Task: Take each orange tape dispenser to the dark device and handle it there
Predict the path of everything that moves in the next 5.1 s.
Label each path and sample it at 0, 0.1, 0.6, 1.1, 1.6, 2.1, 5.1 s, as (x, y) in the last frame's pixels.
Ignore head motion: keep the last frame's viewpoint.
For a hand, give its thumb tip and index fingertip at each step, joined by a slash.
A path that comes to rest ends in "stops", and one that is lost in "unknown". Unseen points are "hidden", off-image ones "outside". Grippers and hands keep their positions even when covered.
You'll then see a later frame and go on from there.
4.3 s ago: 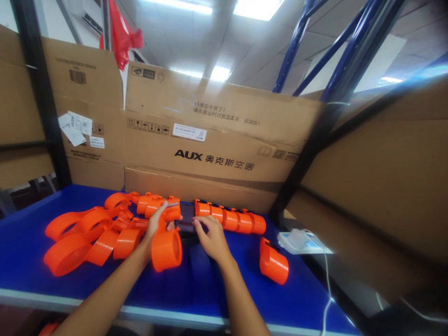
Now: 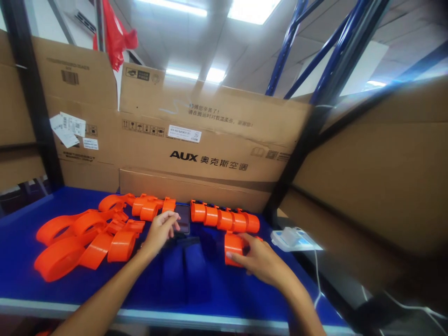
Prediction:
orange tape dispenser: (234, 248) (238, 250) (232, 257) stops
orange tape dispenser: (264, 260) (264, 260) (265, 261) (271, 258) (219, 216) (174, 240) (165, 247)
left hand: (178, 214)/(180, 217) (178, 214)/(180, 217) (179, 216)/(182, 220) (179, 215)/(182, 219) (182, 217)/(187, 212) (177, 211)/(180, 210) (171, 212)/(170, 215)
right hand: (230, 251)/(234, 243) (232, 255)/(235, 249) (261, 240)/(265, 233) (270, 239)/(272, 247) (218, 212)/(218, 206) (201, 212)/(194, 216) (197, 230)/(194, 232)

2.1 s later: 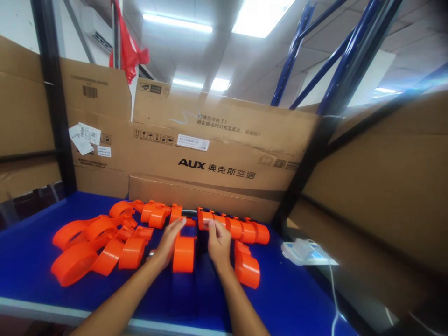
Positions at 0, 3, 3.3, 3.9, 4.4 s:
orange tape dispenser: (184, 249) (175, 257) (186, 264) (190, 273) (184, 264)
left hand: (186, 219)/(188, 218) (180, 220)/(178, 223) (189, 227)/(187, 226) (194, 230)/(194, 230) (188, 223)/(190, 224)
right hand: (210, 221)/(203, 225) (205, 239)/(202, 241) (197, 238)/(202, 216) (201, 237)/(197, 225) (198, 238)/(195, 220)

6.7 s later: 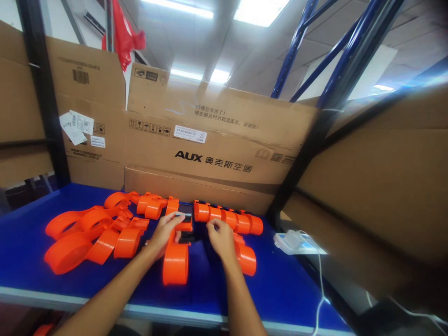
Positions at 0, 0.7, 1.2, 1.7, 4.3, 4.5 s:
orange tape dispenser: (176, 259) (177, 258) (168, 254) (160, 249) (171, 229) (182, 230)
right hand: (209, 223)/(206, 227) (196, 224)/(193, 216) (185, 227)/(186, 223) (188, 215)/(185, 212) (173, 256)/(174, 215) (179, 256)/(182, 218)

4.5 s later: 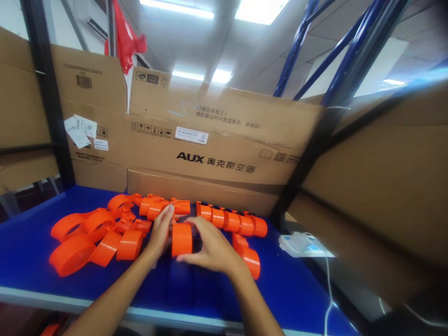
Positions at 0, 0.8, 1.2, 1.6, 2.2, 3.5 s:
orange tape dispenser: (181, 235) (275, 274) (267, 273) stops
orange tape dispenser: (204, 212) (204, 212) (204, 212) (203, 214) (188, 208) (188, 251)
left hand: (173, 207)/(177, 207) (175, 210)/(179, 212) (175, 210)/(179, 212) (176, 209)/(180, 211) (178, 209)/(179, 202) (188, 220)/(189, 213)
right hand: (181, 260)/(184, 220) (275, 278)/(263, 250) (216, 223)/(213, 209) (200, 214)/(200, 206) (193, 226)/(186, 196) (200, 224)/(194, 227)

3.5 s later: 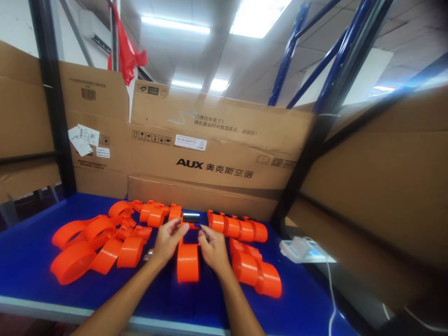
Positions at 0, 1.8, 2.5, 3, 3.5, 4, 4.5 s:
orange tape dispenser: (188, 257) hidden (187, 265) (182, 265) (187, 263) (182, 265) (187, 271)
right hand: (200, 229)/(194, 233) (189, 234)/(188, 224) (196, 233)/(195, 216) (195, 234)/(195, 215) (199, 236)/(194, 217) (197, 239)/(192, 222) (198, 237)/(196, 227)

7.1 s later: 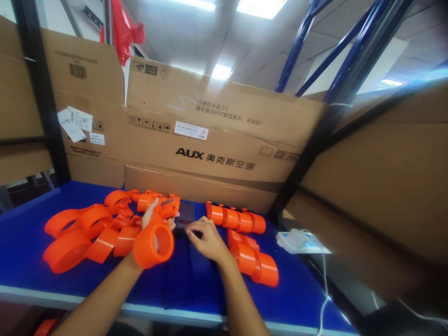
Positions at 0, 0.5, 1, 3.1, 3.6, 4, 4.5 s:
orange tape dispenser: (154, 241) (175, 257) (188, 258) (144, 231) (144, 233) (162, 229) (190, 212)
left hand: (159, 197)/(172, 211) (184, 211)/(186, 217) (191, 221)/(192, 216) (149, 195)/(160, 195) (150, 193)/(162, 192) (154, 196)/(161, 193) (165, 199)/(164, 190)
right hand: (187, 233)/(185, 231) (195, 218)/(192, 215) (201, 216)/(200, 216) (150, 265)/(154, 235) (156, 237)/(156, 229) (181, 216)/(176, 214) (191, 219)/(195, 202)

